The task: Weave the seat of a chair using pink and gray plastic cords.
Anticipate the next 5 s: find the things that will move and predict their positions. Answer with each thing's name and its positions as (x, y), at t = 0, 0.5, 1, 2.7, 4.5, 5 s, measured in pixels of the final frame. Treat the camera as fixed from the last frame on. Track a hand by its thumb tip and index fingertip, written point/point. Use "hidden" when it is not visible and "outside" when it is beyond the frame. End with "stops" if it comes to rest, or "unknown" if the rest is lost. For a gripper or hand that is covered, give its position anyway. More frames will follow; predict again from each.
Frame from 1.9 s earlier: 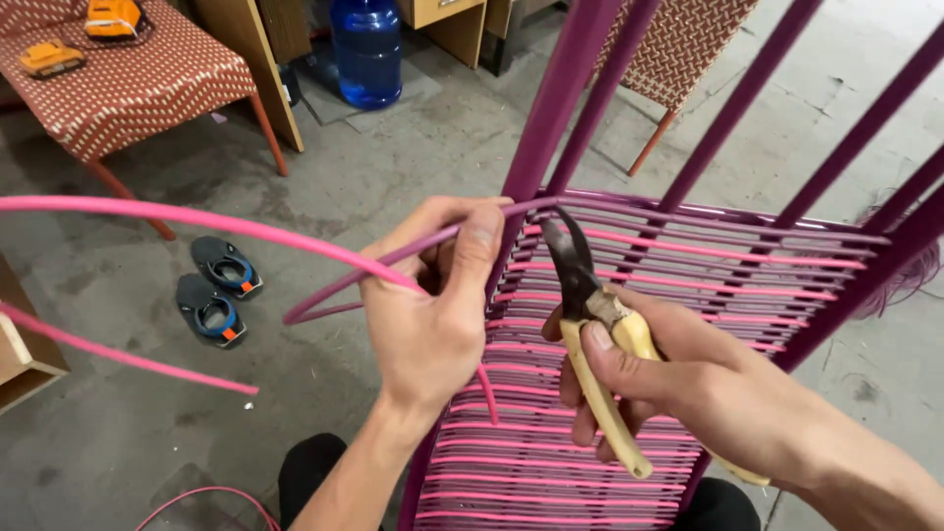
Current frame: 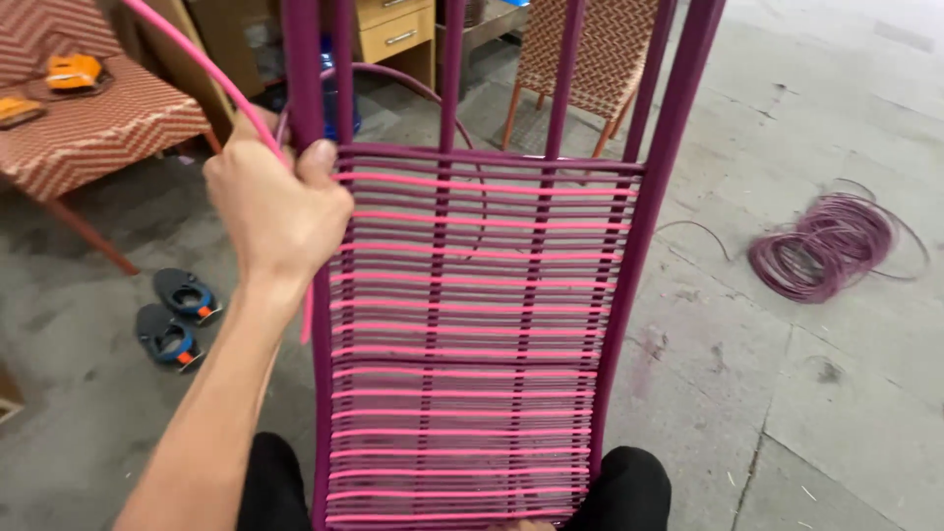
pink plastic cord: (229, 89) (248, 350) (279, 444) (259, 494) hidden hidden
purple plastic cord: (391, 74) (345, 287) (318, 415) (285, 446) hidden hidden
left hand: (320, 142)/(291, 143) (262, 315)/(295, 347) (311, 453)/(340, 469) (270, 477)/(296, 500) unknown

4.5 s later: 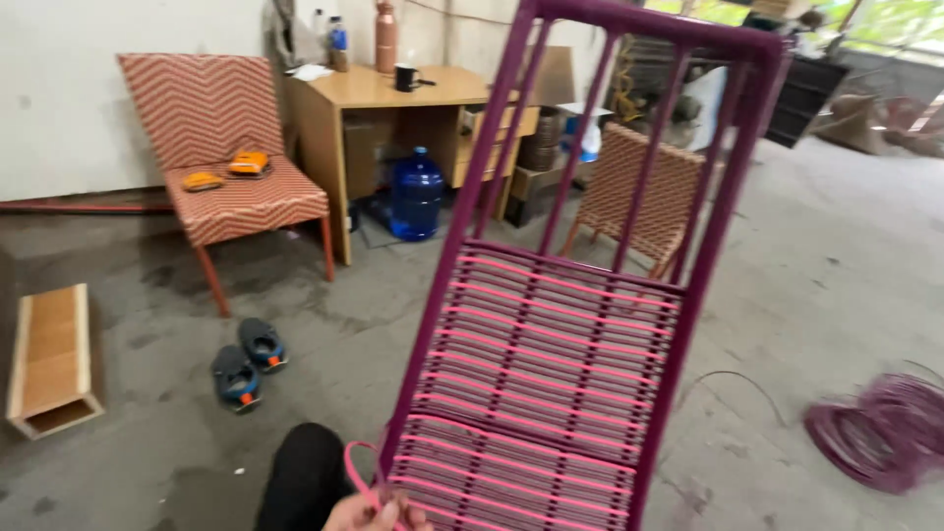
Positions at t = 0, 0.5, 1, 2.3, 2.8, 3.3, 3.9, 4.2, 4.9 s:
pink plastic cord: hidden hidden (436, 410) hidden hidden hidden outside outside (435, 423)
purple plastic cord: hidden hidden (408, 377) hidden hidden hidden (321, 512) (310, 527) (425, 393)

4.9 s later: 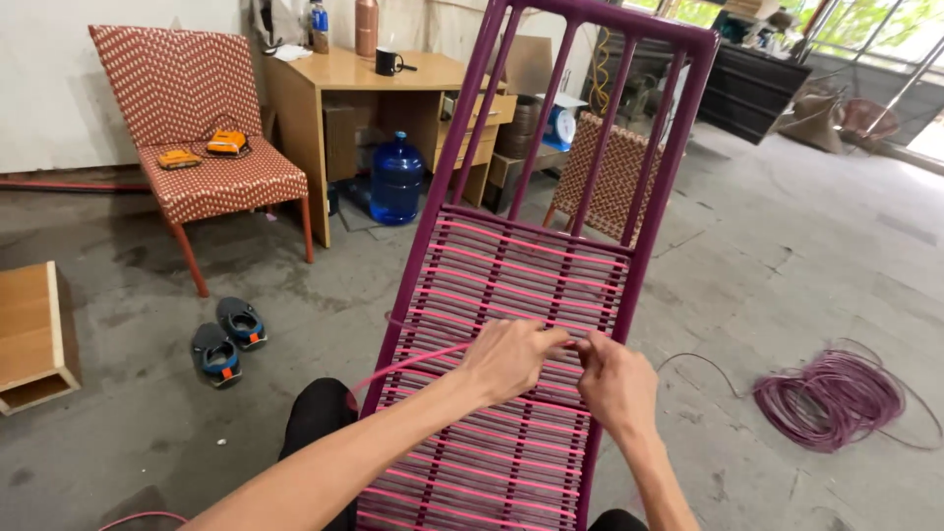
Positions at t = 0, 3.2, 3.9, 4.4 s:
pink plastic cord: (428, 355) (443, 262) (443, 266) (450, 266)
purple plastic cord: (420, 329) (425, 258) (423, 262) (431, 262)
pneumatic staple gun with orange hose: hidden (736, 343) (779, 372) (760, 362)
left hand: (545, 351)/(559, 342) (581, 246)/(594, 236) (587, 239)/(597, 237) (587, 243)/(597, 241)
right hand: (585, 344)/(587, 352) (720, 396)/(715, 313) (780, 363)/(764, 346) (778, 387)/(742, 335)

